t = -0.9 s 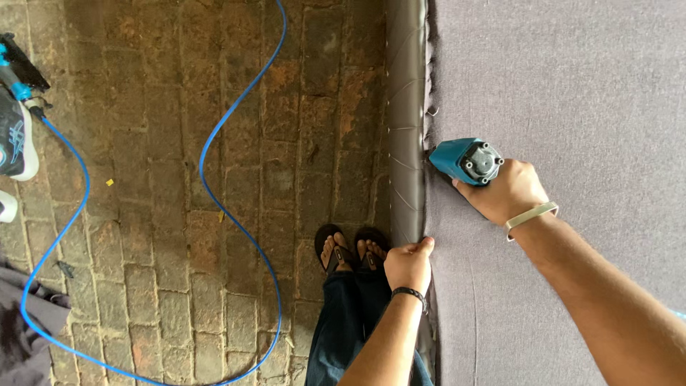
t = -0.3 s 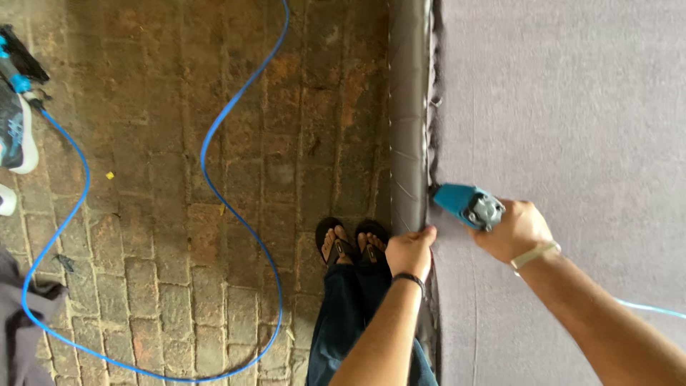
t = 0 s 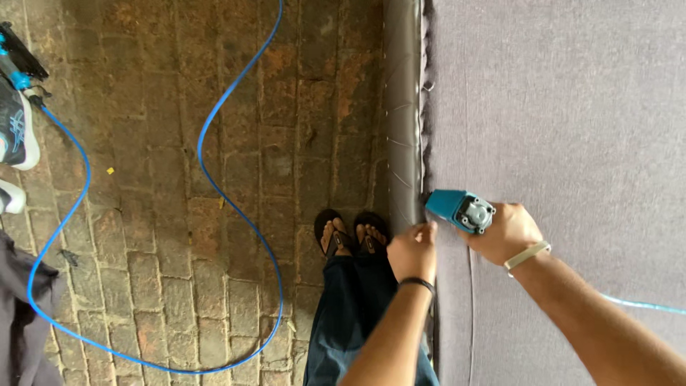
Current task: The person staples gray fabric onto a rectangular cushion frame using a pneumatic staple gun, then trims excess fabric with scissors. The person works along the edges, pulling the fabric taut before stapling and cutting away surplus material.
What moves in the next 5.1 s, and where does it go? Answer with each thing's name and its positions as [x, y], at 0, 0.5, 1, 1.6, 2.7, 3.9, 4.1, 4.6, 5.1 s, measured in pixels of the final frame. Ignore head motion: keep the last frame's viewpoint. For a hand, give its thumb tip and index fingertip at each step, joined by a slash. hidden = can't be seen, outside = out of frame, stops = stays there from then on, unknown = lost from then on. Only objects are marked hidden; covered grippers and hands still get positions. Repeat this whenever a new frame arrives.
teal pneumatic staple gun: [461, 211] [458, 219] [460, 247] [459, 261] [463, 325] [460, 372] outside outside outside
left hand: [442, 227]/[430, 231] [421, 257]/[417, 265] [426, 255]/[417, 263] [429, 322]/[424, 324] [429, 366]/[429, 373] outside outside outside outside
right hand: [459, 226]/[480, 220] [457, 239]/[485, 239] [448, 272]/[475, 268] [448, 285]/[485, 285] [458, 344]/[482, 330] outside/[483, 385] outside outside outside

